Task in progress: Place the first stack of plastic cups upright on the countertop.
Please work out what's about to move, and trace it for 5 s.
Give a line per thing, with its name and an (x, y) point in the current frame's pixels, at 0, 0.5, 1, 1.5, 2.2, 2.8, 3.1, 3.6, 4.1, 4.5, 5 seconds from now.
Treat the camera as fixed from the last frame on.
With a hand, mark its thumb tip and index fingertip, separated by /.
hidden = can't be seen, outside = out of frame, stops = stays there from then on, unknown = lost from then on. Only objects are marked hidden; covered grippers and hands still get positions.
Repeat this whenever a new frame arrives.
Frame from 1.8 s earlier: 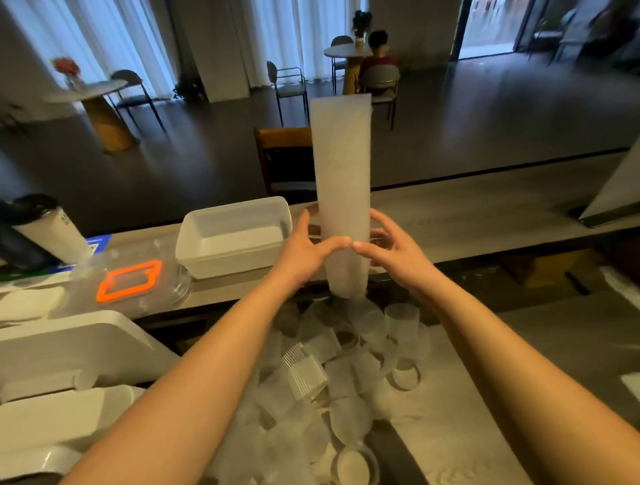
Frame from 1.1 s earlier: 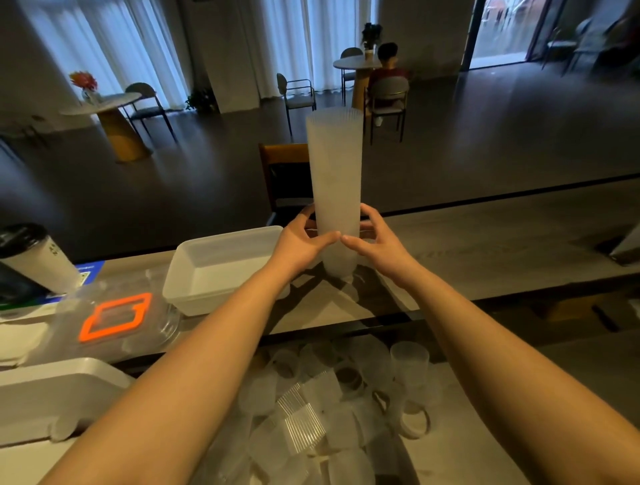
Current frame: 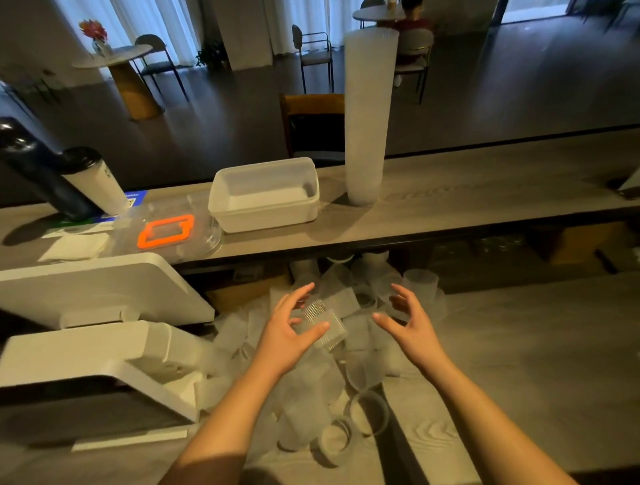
short stack of ribbed plastic cups: (326, 328) (326, 328) (330, 334) (327, 322) (329, 343) (345, 353) (341, 350) (329, 359) (331, 357) (347, 368) (342, 364)
translucent plastic cup: (365, 369) (365, 369) (364, 369) (368, 363) (368, 331) (353, 352) hidden hidden hidden hidden hidden
translucent plastic cup: (368, 412) (368, 412) (368, 412) (368, 412) (368, 412) (368, 412) (368, 412) (369, 417) (402, 402) (399, 353) (357, 362)
left hand: (328, 323)/(314, 284) (312, 338)/(337, 311) (318, 336)/(345, 311) (326, 337)/(332, 301) (332, 365)/(324, 322) (350, 378)/(341, 332) (346, 373)/(330, 334) (329, 380)/(321, 341) (335, 378)/(325, 339) (347, 389)/(343, 345) (344, 387)/(341, 343)
right hand: (372, 315)/(390, 284) (376, 380)/(371, 337) (366, 391)/(359, 346) (370, 382)/(373, 340) (370, 341)/(381, 310) (372, 339)/(362, 321) (383, 402)/(392, 370) (362, 440)/(374, 381) (394, 412)/(410, 380) (411, 350)/(411, 333) (364, 368)/(362, 337)

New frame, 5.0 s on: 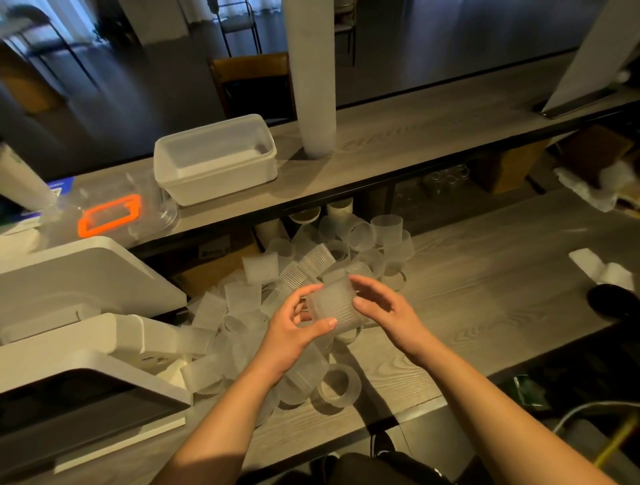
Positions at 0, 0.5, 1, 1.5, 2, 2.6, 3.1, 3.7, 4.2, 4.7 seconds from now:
short stack of ribbed plastic cups: (331, 306) (329, 293) (324, 293) (329, 287) (340, 283) (327, 289) (303, 307) (312, 302) (331, 286) (342, 286)
translucent plastic cup: (373, 308) (373, 308) (375, 301) (386, 285) (369, 266) hidden hidden hidden hidden hidden
translucent plastic cup: (345, 328) (345, 328) (345, 328) (345, 328) (345, 328) (345, 328) (342, 326) (356, 317) (356, 273) hidden
left hand: (338, 322)/(327, 286) (331, 309)/(316, 282) (329, 310)/(309, 285) (332, 301)/(315, 277) (345, 295)/(329, 266) (325, 304)/(311, 278) (307, 321)/(286, 299) (318, 313)/(296, 292) (329, 300)/(315, 273) (340, 298)/(322, 274)
right hand: (354, 301)/(346, 277) (381, 295)/(384, 282) (379, 322)/(375, 286) (387, 281)/(387, 274) (372, 272)/(358, 251) (363, 290)/(359, 287) (342, 344)/(346, 298) (361, 311)/(362, 293) (370, 256)/(359, 247) (372, 254)/(349, 259)

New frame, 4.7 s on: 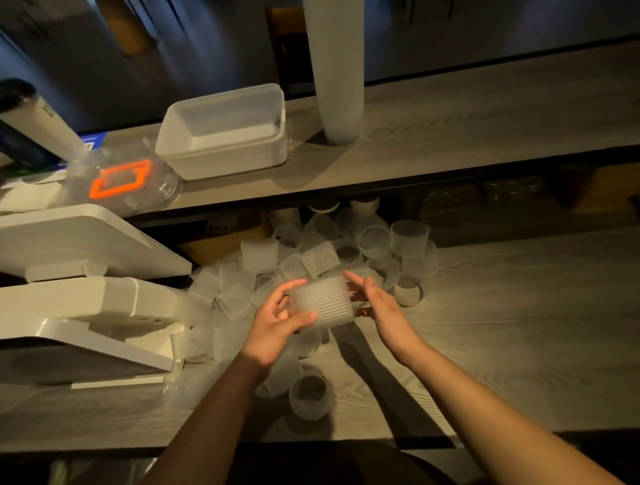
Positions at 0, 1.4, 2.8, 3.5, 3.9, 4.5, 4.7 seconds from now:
short stack of ribbed plastic cups: (323, 303) (312, 291) (300, 308) (279, 312) (288, 317) (252, 339) (240, 360)
translucent plastic cup: hidden (335, 325) (335, 325) (344, 327) (349, 306) (262, 342) hidden
left hand: (315, 317)/(306, 283) (306, 304)/(298, 276) (296, 326)/(282, 293) (274, 329)/(259, 300) (278, 333)/(271, 302) (229, 359)/(240, 316) (218, 380)/(236, 335)
right hand: (365, 275)/(343, 271) (369, 283)/(386, 261) (357, 289)/(363, 289) (335, 320)/(355, 308) (356, 296)/(359, 284) (278, 340)/(290, 302) (259, 356)/(271, 318)

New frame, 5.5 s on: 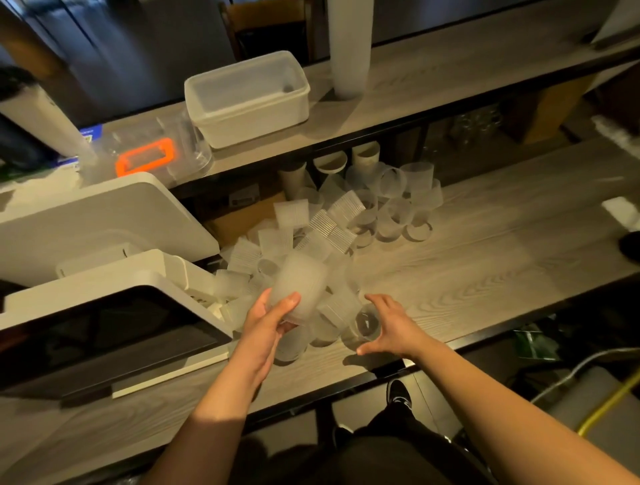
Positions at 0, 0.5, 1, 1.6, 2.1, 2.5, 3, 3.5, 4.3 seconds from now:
short stack of ribbed plastic cups: (298, 286) (294, 291) (312, 289) (313, 293) (303, 290) (317, 295) (283, 283) (274, 294) (292, 266)
translucent plastic cup: (364, 322) (389, 313) (398, 268) (363, 268) (364, 258) hidden hidden hidden hidden
translucent plastic cup: (340, 306) (340, 306) (340, 306) (340, 306) (340, 306) (340, 306) (340, 306) (335, 305) (376, 252)
left hand: (298, 298)/(293, 283) (297, 305)/(289, 286) (318, 310)/(302, 277) (320, 323)/(304, 276) (305, 319)/(290, 274) (315, 326)/(302, 280) (284, 302)/(272, 281) (272, 311)/(263, 291) (290, 281)/(278, 266)
right hand: (356, 353)/(366, 295) (384, 328)/(398, 293) (400, 274)/(400, 257) (364, 287)/(357, 256) (360, 271)/(357, 235) (339, 266)/(329, 250) (360, 268)/(365, 273) (319, 321)/(348, 292) (363, 253)/(390, 244)

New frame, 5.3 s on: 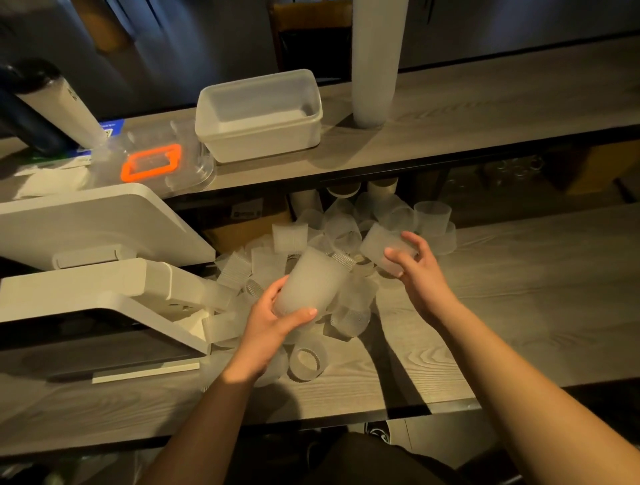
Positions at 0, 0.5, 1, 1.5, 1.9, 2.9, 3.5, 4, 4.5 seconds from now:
short stack of ribbed plastic cups: (311, 286) (319, 288) (308, 278) (294, 284) (296, 285) (321, 290) (315, 296) (290, 306) (293, 309)
translucent plastic cup: (386, 249) (346, 259) hidden hidden hidden hidden hidden hidden hidden
translucent plastic cup: hidden hidden (360, 288) (360, 288) (366, 281) (351, 259) hidden hidden hidden
translucent plastic cup: (351, 318) (351, 318) (351, 318) (351, 318) (351, 318) (351, 318) (351, 318) (349, 313) (365, 306)
left hand: (316, 313)/(297, 276) (330, 317)/(310, 271) (320, 304)/(292, 271) (304, 309)/(278, 278) (306, 311)/(280, 278) (329, 321)/(307, 275) (334, 316)/(308, 290) (308, 312)/(283, 296) (307, 318)/(284, 299)
right hand: (380, 253)/(396, 232) (346, 265)/(350, 237) (362, 249)/(362, 242) (348, 292)/(367, 267) (359, 275)/(372, 258) (355, 258)/(350, 237) (335, 263)/(324, 261) (337, 334)/(355, 291) (351, 316)/(372, 284)

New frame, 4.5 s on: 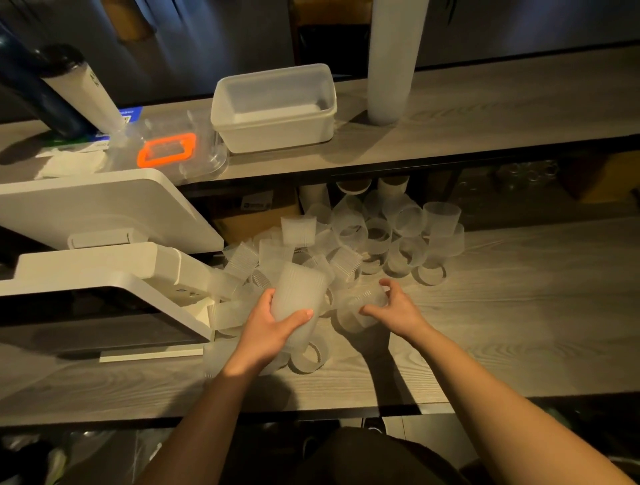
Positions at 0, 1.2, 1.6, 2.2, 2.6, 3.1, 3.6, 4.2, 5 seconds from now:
short stack of ribbed plastic cups: (297, 300) (312, 299) (285, 304) (274, 311) (300, 312) (314, 309) (297, 303) (282, 295) (307, 297)
translucent plastic cup: hidden (352, 321) (353, 313) (359, 315) (355, 277) (337, 281) hidden hidden hidden
translucent plastic cup: hidden hidden hidden hidden hidden hidden (346, 307) (346, 304) (363, 292)
left hand: (310, 310)/(288, 290) (323, 315)/(304, 289) (300, 316)/(272, 293) (290, 313)/(272, 297) (318, 321)/(298, 294) (333, 336)/(314, 293) (318, 314)/(292, 286) (301, 308)/(277, 286) (327, 305)/(302, 286)
right hand: (354, 311)/(377, 281) (351, 266)/(344, 260) (346, 325)/(365, 287) (355, 323)/(370, 293) (361, 273)/(366, 253) (334, 286)/(336, 264) (352, 284)/(368, 269) (342, 329)/(352, 294) (357, 298)/(370, 268)

